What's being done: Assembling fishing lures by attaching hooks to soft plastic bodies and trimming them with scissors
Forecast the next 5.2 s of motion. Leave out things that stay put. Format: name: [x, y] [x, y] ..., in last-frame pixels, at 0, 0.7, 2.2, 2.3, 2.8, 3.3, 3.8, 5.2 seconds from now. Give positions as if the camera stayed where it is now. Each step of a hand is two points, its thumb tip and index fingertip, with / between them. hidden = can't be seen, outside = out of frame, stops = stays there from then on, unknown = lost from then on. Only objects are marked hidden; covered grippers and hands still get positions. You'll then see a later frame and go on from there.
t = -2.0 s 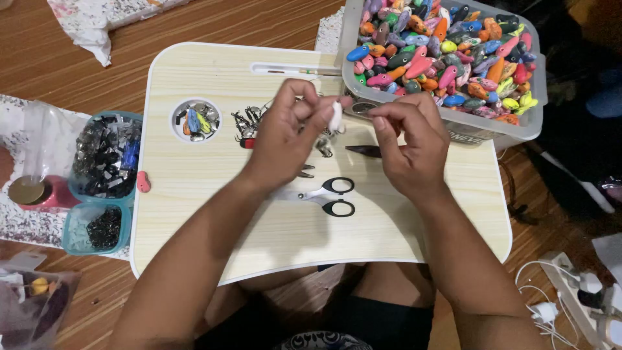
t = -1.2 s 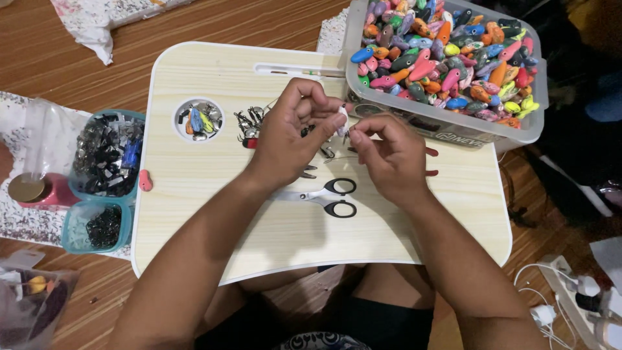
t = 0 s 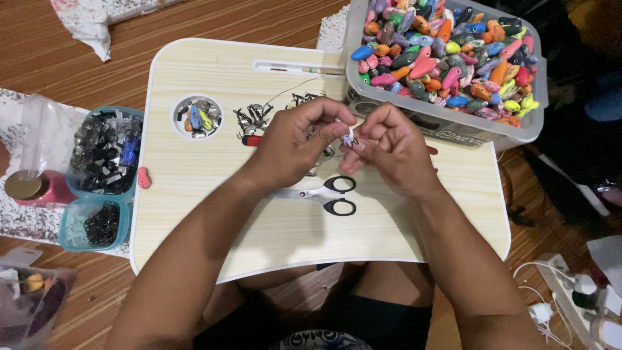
white and purple patterned lure: [348, 137] [347, 138] [353, 129] stops
left hand: [344, 128]/[353, 121] [342, 130]/[346, 130] [350, 135]/[358, 120] [351, 139]/[359, 118] [342, 131]/[354, 105] [345, 130]/[360, 111] [345, 133]/[355, 111] [348, 134]/[347, 114]
right hand: [359, 144]/[365, 129] [361, 150]/[361, 132] [368, 139]/[374, 123] [366, 139]/[374, 122] [362, 145]/[376, 127] [357, 152]/[376, 139] [364, 149]/[380, 131] [355, 140]/[368, 116]

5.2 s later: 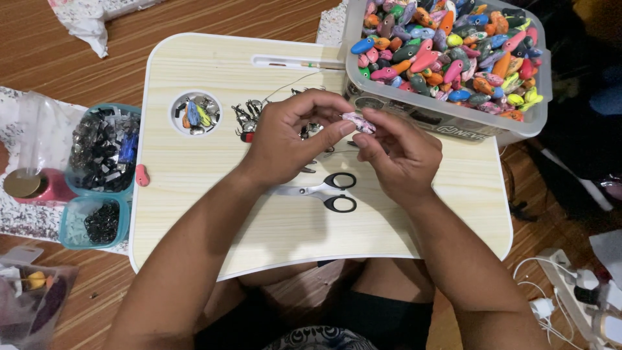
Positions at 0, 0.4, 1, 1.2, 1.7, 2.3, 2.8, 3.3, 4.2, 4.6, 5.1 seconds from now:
white and purple patterned lure: [359, 122] [355, 122] [355, 119] [353, 117] [352, 119] [264, 96] hidden hidden hidden hidden hidden
left hand: [350, 129]/[350, 109] [349, 128]/[349, 109] [346, 121]/[352, 99] [343, 114]/[350, 91] [344, 116]/[351, 94] [260, 69]/[272, 76] [205, 56]/[198, 93] [283, 102]/[275, 104] [326, 144]/[323, 137] [316, 135]/[309, 133] [317, 116]/[323, 109]
right hand: [358, 136]/[371, 111] [358, 136]/[371, 120] [358, 140]/[380, 124] [351, 141]/[372, 130] [348, 142]/[370, 130] [335, 137]/[344, 132] [354, 130]/[357, 123] [346, 162]/[345, 153] [335, 169]/[343, 162] [330, 172]/[338, 163] [331, 159]/[331, 156]

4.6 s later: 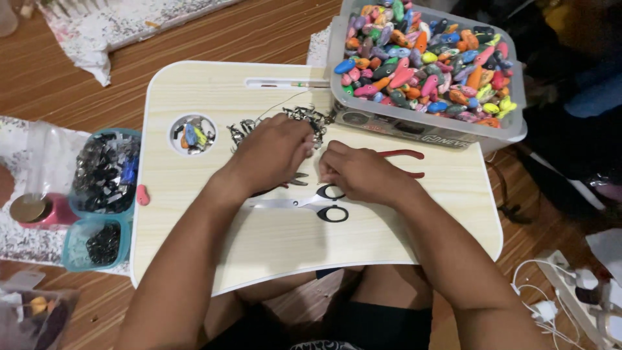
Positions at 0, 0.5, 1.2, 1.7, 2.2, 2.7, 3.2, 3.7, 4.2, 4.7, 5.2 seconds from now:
short thin wire: hidden hidden [352, 120] [348, 124] [338, 135] [339, 136] [344, 140] [348, 143] [347, 146] [352, 142] [366, 120]
metal fishing hook with spinner: [312, 159] [312, 159] [338, 117] [327, 134] [323, 139] [325, 140] hidden hidden hidden hidden hidden
left hand: [309, 148]/[303, 146] [308, 130]/[314, 124] [335, 124]/[333, 105] [326, 130]/[326, 119] [325, 130]/[329, 116] [327, 131]/[328, 117] [345, 162]/[351, 118] [340, 141]/[342, 142] [343, 147]/[343, 151] [350, 149]/[352, 142] [335, 135]/[335, 134]
right hand: [324, 182]/[332, 174] [323, 169]/[323, 166] [367, 139]/[361, 140] [376, 166]/[366, 164] [368, 177]/[355, 172] [369, 176]/[355, 171] [356, 158]/[351, 157] [359, 143]/[358, 136] [353, 151]/[352, 143] [357, 146]/[357, 138] [414, 111]/[422, 105]

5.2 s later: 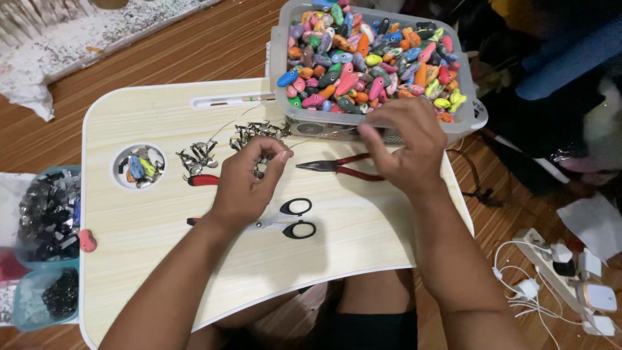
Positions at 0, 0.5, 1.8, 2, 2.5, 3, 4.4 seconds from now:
plain purple lure body: hidden hidden [242, 126] [234, 121] [226, 118] stops
black-handled scissors: [270, 223] [270, 223] [267, 222] [275, 219] [293, 172] [281, 171] [287, 169]
short thin wire: [315, 139] [313, 140] [296, 154] stops
left hand: [286, 157]/[287, 156] [285, 153]/[284, 151] [241, 132]/[247, 105] [229, 126]/[234, 103] [214, 124]/[225, 96] stops
right hand: [360, 125]/[367, 118] [406, 82]/[414, 57] [296, 232]/[293, 211] [307, 227]/[300, 207] [301, 209]/[301, 210] [294, 211]/[296, 214] [296, 206]/[301, 205]

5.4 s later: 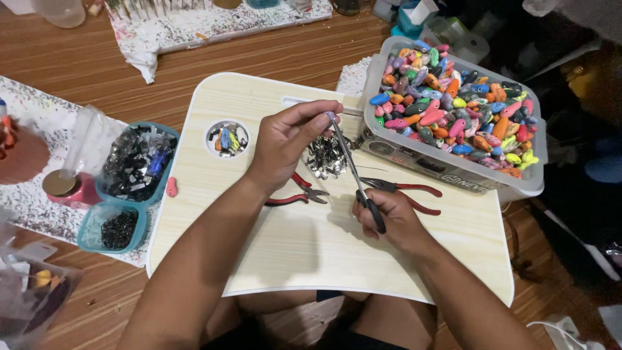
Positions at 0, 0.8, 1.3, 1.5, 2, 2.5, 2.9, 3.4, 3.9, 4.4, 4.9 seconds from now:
plain purple lure body: [330, 119] [331, 133] [338, 145] [341, 149] [339, 155] [340, 157] [340, 157] [340, 152] [340, 147] [333, 130] [337, 134]
black-handled scissors: [356, 178] [363, 175] [366, 169] [368, 170] [367, 175] [369, 176] [369, 177] [366, 179] [379, 160] [349, 200] [335, 235]
left hand: [325, 119]/[334, 102] [328, 130]/[334, 118] [337, 148]/[335, 131] [339, 153]/[338, 135] [338, 157]/[335, 143] [339, 160]/[334, 146] [337, 162]/[332, 148] [336, 159]/[330, 148] [337, 142]/[339, 132] [337, 136]/[331, 119] [340, 141]/[335, 127]
right hand: [358, 212]/[366, 220] [359, 205]/[382, 199] [366, 197]/[388, 189] [366, 195]/[389, 187] [370, 197]/[388, 192] [368, 196]/[389, 195] [370, 196]/[390, 195] [365, 200]/[390, 203] [379, 193]/[397, 193] [371, 224]/[384, 210] [361, 245]/[361, 224]

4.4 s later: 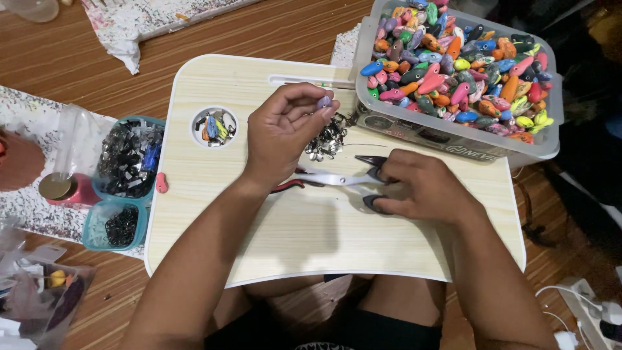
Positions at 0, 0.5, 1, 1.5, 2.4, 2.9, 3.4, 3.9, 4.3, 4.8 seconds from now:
plain purple lure body: [325, 103] [330, 107] [332, 108] [332, 111] [343, 116] [357, 130] [358, 133] [354, 130] [366, 148] [369, 151]
black-handled scissors: [348, 180] [336, 217] stops
short thin wire: [365, 144] [365, 144] [365, 144] [373, 147] [387, 151] [391, 162] [376, 149] [369, 148] [376, 164] [378, 166]
left hand: [330, 110]/[322, 91] [334, 115]/[327, 100] [338, 115]/[334, 98] [339, 118]/[339, 101] [341, 111]/[349, 95] [343, 120]/[358, 109] [342, 125]/[358, 112] [338, 121]/[355, 107] [354, 139]/[369, 129] [356, 144]/[371, 133]
right hand: [376, 202]/[388, 186] [366, 224]/[365, 202] [398, 172]/[395, 156] [360, 157]/[356, 137] [408, 159]/[383, 149] [399, 156]/[386, 153] [382, 160]/[379, 144] [375, 167]/[379, 150] [373, 170]/[378, 157] [374, 172]/[379, 161]

